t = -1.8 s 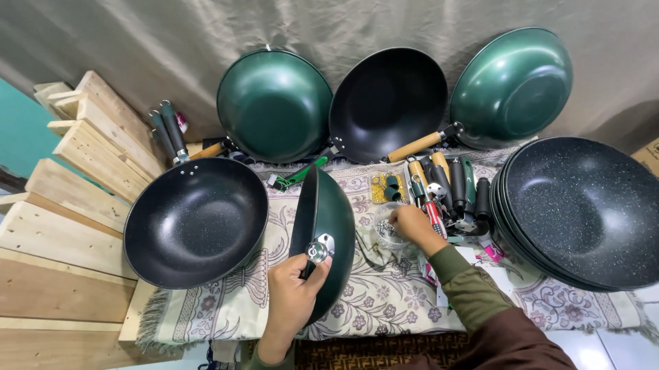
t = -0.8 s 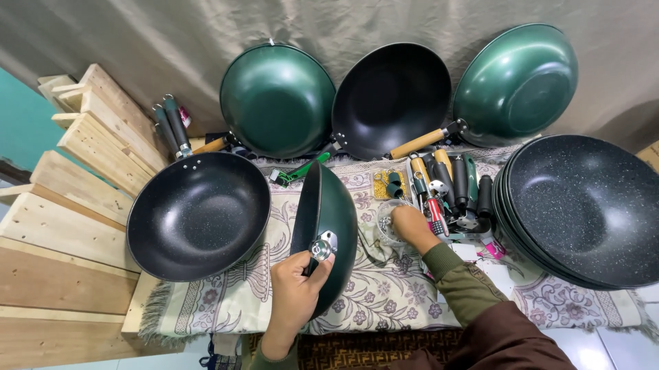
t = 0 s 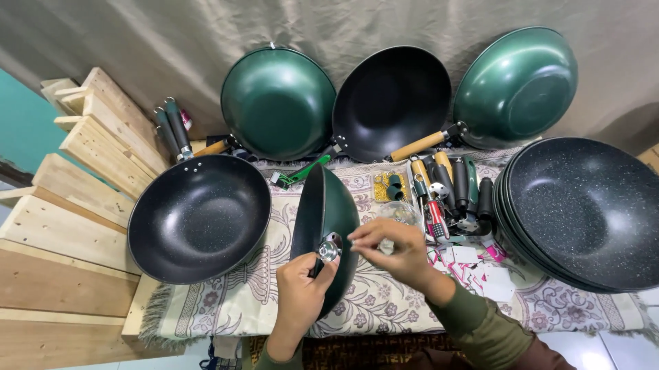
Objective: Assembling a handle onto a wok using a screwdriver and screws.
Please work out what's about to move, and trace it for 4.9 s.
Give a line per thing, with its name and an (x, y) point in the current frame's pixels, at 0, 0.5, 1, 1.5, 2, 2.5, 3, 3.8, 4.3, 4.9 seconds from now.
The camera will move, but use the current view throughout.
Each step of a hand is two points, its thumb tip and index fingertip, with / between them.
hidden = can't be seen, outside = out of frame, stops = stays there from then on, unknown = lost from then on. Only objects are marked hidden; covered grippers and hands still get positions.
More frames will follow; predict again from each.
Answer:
right hand: (354, 250)/(360, 248) (343, 257)/(346, 254) (344, 259)/(348, 248) (347, 258)/(342, 248) (344, 258)/(346, 250) (368, 260)/(355, 261) (361, 259)/(343, 251) (342, 259)/(344, 252) stops

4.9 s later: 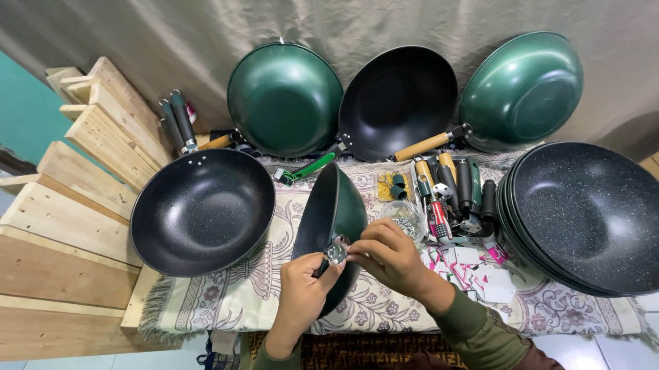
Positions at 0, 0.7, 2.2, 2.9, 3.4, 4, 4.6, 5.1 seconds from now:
green wok with black interior: (332, 227) (332, 226) (331, 228) (327, 239) (320, 250) (318, 241) (325, 235) (324, 236)
left hand: (345, 261)/(328, 280) (342, 257)/(341, 263) (338, 256)/(337, 265) (330, 262)/(328, 270) (333, 261)/(315, 281) (334, 254)/(325, 257) (329, 255)/(319, 253) (328, 257)/(319, 257)
right hand: (347, 259)/(352, 249) (350, 257)/(348, 248) (345, 253)/(344, 247) (347, 234)/(341, 219) (330, 252)/(335, 240) (337, 245)/(340, 235) (390, 204)/(387, 203) (393, 224)/(392, 227)

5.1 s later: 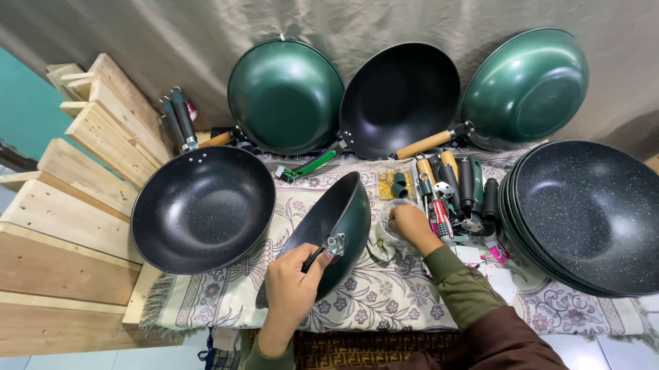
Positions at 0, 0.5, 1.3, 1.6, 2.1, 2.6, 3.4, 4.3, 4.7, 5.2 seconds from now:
chrome handle bracket: (336, 244) (334, 245) (334, 246) (335, 248) (337, 249) (339, 248) (339, 247) (351, 252) (350, 253) (341, 250)
left hand: (330, 254)/(320, 255) (329, 255)/(320, 259) (326, 254)/(320, 263) (328, 256)/(320, 263) (329, 257)/(322, 263) (331, 256)/(323, 263) (330, 256)/(322, 262) (344, 260)/(349, 246) (343, 263)/(349, 241) (338, 263)/(343, 238)
right hand: (394, 223)/(394, 225) (398, 224)/(398, 225) (396, 214)/(399, 212) (362, 184)/(354, 181) (338, 232)/(328, 239) (341, 233)/(333, 242) (335, 232)/(326, 241) (358, 242)/(318, 211) (369, 193)/(365, 173) (400, 238)/(397, 235)

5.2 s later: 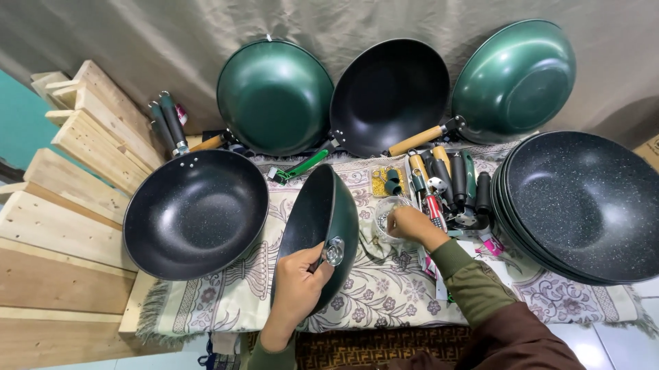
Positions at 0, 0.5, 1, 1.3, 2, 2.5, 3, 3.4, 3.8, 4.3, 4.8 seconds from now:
right hand: (394, 235)/(390, 232) (395, 222)/(392, 223) (397, 217)/(396, 222) (386, 232)/(382, 231) (391, 222)/(384, 222) (390, 225)/(389, 227) (385, 210)/(390, 210) (349, 243)/(353, 239) (342, 250)/(341, 241) (340, 249)/(326, 225) (339, 251)/(330, 225)

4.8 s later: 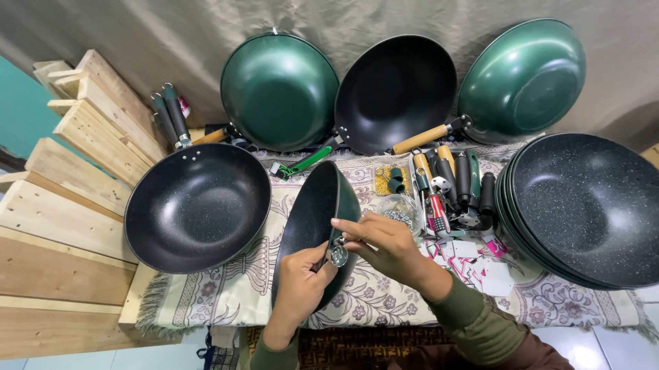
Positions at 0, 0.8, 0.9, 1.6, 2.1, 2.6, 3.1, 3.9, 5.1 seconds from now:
right hand: (343, 247)/(335, 221) (345, 247)/(348, 241) (343, 249)/(350, 242) (368, 245)/(346, 241) (349, 248)/(341, 240) (345, 248)/(344, 239) (346, 246)/(344, 241) (348, 242)/(344, 239) (353, 238)/(348, 237)

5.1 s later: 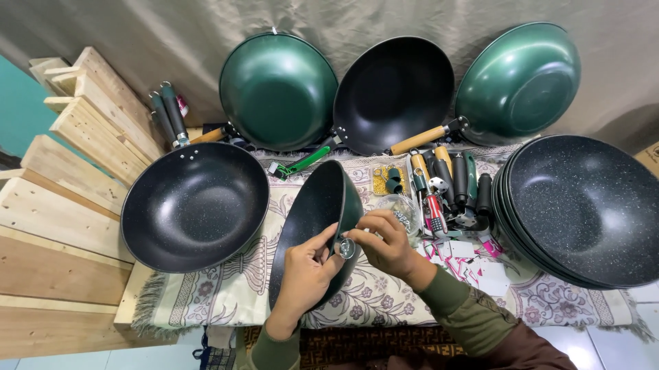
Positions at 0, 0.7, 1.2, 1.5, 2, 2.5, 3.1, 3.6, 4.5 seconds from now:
chrome handle bracket: (346, 247) (349, 247) (343, 244) (343, 243) (347, 245) (354, 228) (341, 214) stops
left hand: (345, 255)/(340, 227) (348, 254)/(346, 226) (339, 254)/(339, 225) (341, 253)/(340, 224) (342, 256)/(327, 209) (331, 260)/(327, 257) (318, 242)/(312, 252) stops
right hand: (352, 235)/(348, 234) (348, 235)/(352, 230) (348, 235)/(345, 229) (347, 236)/(347, 228) (339, 240)/(330, 234) (343, 223)/(344, 224) (388, 213)/(386, 213) (385, 220)/(386, 221) (393, 209)/(395, 208)

